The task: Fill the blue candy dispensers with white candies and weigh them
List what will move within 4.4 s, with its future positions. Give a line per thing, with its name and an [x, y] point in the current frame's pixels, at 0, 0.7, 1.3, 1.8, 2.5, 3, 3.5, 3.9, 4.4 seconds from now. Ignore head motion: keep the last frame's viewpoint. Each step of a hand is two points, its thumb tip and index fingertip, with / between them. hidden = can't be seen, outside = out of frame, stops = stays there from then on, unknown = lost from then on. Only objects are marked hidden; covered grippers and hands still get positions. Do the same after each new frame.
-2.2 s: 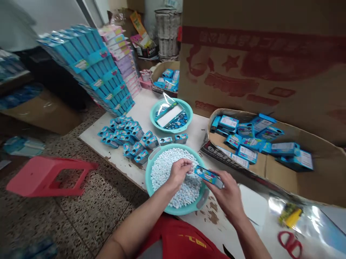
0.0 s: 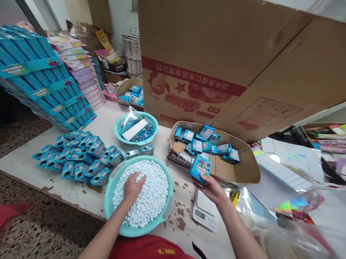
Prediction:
blue candy dispenser box: [201, 170] [208, 197] [185, 198] [162, 195] [155, 192] [157, 190] [157, 186] [156, 184] [170, 190]
left hand: [143, 175]/[142, 175] [136, 175]/[138, 174] [139, 171]/[143, 172] [143, 169]/[144, 173] [147, 166]/[147, 170] [148, 165]/[148, 170] [149, 162]/[149, 168] [147, 163]/[153, 174] [144, 173]/[144, 177]
right hand: [201, 174]/[200, 171] [220, 195]/[203, 184] [198, 184]/[176, 180] [160, 198]/[165, 189] [153, 196]/[157, 187] [155, 192]/[158, 184] [156, 190]/[159, 181] [154, 189]/[157, 182] [172, 196]/[174, 186]

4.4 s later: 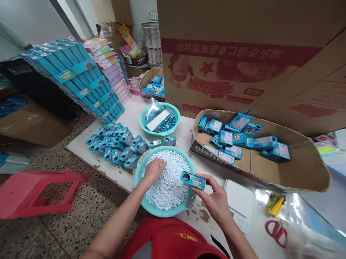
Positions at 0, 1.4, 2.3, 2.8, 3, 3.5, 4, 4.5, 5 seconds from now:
blue candy dispenser box: [193, 181] [176, 174] [180, 175] [179, 172] [179, 174] [178, 175] [186, 176] [246, 192] [244, 194]
left hand: [166, 161]/[166, 164] [162, 151]/[164, 154] [168, 150]/[169, 156] [167, 150]/[169, 156] [169, 149]/[170, 156] [169, 150]/[170, 156] [162, 148]/[163, 150] [178, 179]/[178, 168] [173, 165]/[172, 163]
right hand: [195, 187]/[197, 177] [175, 180]/[178, 173] [179, 178]/[180, 171] [178, 177]/[181, 170] [178, 177]/[179, 171] [178, 178]/[179, 170] [187, 182]/[191, 172] [249, 195]/[256, 197] [230, 132]/[230, 134]

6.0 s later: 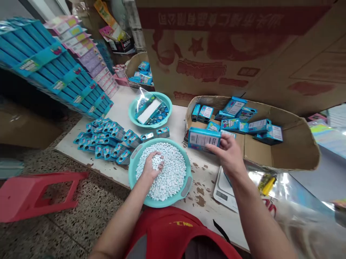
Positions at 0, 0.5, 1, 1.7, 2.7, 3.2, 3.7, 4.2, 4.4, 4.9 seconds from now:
blue candy dispenser box: [204, 140] [170, 170] [168, 168] [172, 164] [171, 164] [194, 170] [176, 169] [168, 172] stops
left hand: [159, 153]/[159, 155] [156, 147]/[157, 151] [156, 148]/[157, 152] [157, 145]/[159, 149] [151, 143]/[157, 146] [173, 169]/[170, 165] [155, 152]/[156, 155] [155, 149]/[153, 150] [155, 147]/[157, 154] [159, 149]/[161, 156]
right hand: [207, 144]/[216, 135] [165, 173]/[169, 165] [162, 171]/[166, 163] [162, 169]/[169, 160] [164, 169]/[172, 160] [187, 173]/[194, 163] [170, 172]/[176, 165] [163, 173]/[168, 165] stops

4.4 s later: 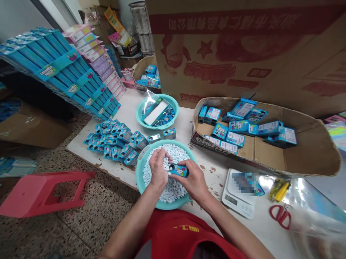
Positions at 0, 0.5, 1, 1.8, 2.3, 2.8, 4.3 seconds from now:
blue candy dispenser box: [178, 170] [179, 171] [178, 172] [184, 178] [209, 205] [191, 177] [205, 183]
left hand: [165, 147]/[166, 154] [169, 148]/[171, 156] [166, 148]/[169, 152] [160, 148]/[163, 151] [179, 164]/[177, 166] [176, 149]/[176, 160] [175, 155]/[173, 154]
right hand: [172, 173]/[178, 165] [173, 172]/[178, 166] [171, 176]/[178, 167] [180, 186]/[186, 172] [206, 209]/[213, 200] [189, 179]/[195, 172] [206, 187]/[211, 178]

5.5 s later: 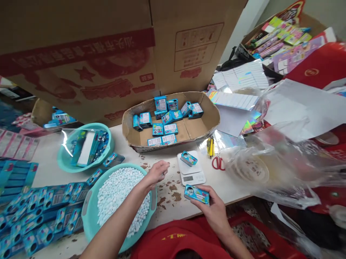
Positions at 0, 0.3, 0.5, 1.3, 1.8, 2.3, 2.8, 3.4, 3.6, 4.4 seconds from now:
blue candy dispenser box: [189, 158] [190, 159] [190, 158] [189, 158] [189, 158] [148, 179] [131, 190] [179, 168] [193, 161] [192, 159]
blue candy dispenser box: [197, 194] [213, 189] [213, 187] [192, 193] [180, 197] stops
left hand: [171, 163]/[168, 168] [188, 156]/[187, 154] [189, 155]/[188, 154] [160, 168]/[159, 169] [136, 171]/[137, 177] [116, 177]/[128, 177] [110, 186]/[116, 186] [116, 183]/[116, 186] [120, 182]/[121, 183] [122, 180]/[123, 186]
right hand: [192, 198]/[197, 189] [211, 188]/[215, 183] [212, 186]/[216, 181] [190, 194]/[193, 187] [188, 172]/[199, 162] [143, 186]/[145, 177] [125, 202]/[130, 191] [176, 173]/[181, 166] [189, 164]/[194, 159] [212, 167]/[208, 166]

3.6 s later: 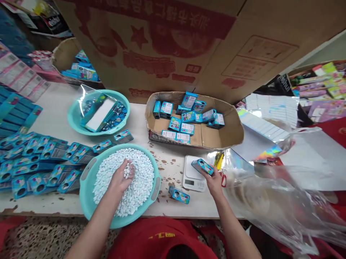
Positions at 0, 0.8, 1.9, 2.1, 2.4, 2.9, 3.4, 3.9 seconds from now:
blue candy dispenser box: [203, 168] [203, 166] [178, 171] [175, 170] [168, 170] [156, 171] [196, 170] [202, 168]
left hand: [129, 161]/[131, 162] [132, 160]/[134, 166] [156, 156]/[162, 158] [154, 157]/[156, 158] [148, 155]/[147, 151] [145, 153]/[144, 153] [134, 157]/[132, 155] [139, 158]/[141, 156]
right hand: [201, 169]/[206, 166] [224, 181]/[215, 178] [174, 175]/[178, 167] [175, 175]/[179, 167] [168, 176]/[173, 167] [155, 176]/[158, 167] [195, 174]/[201, 169] [214, 180]/[215, 176]

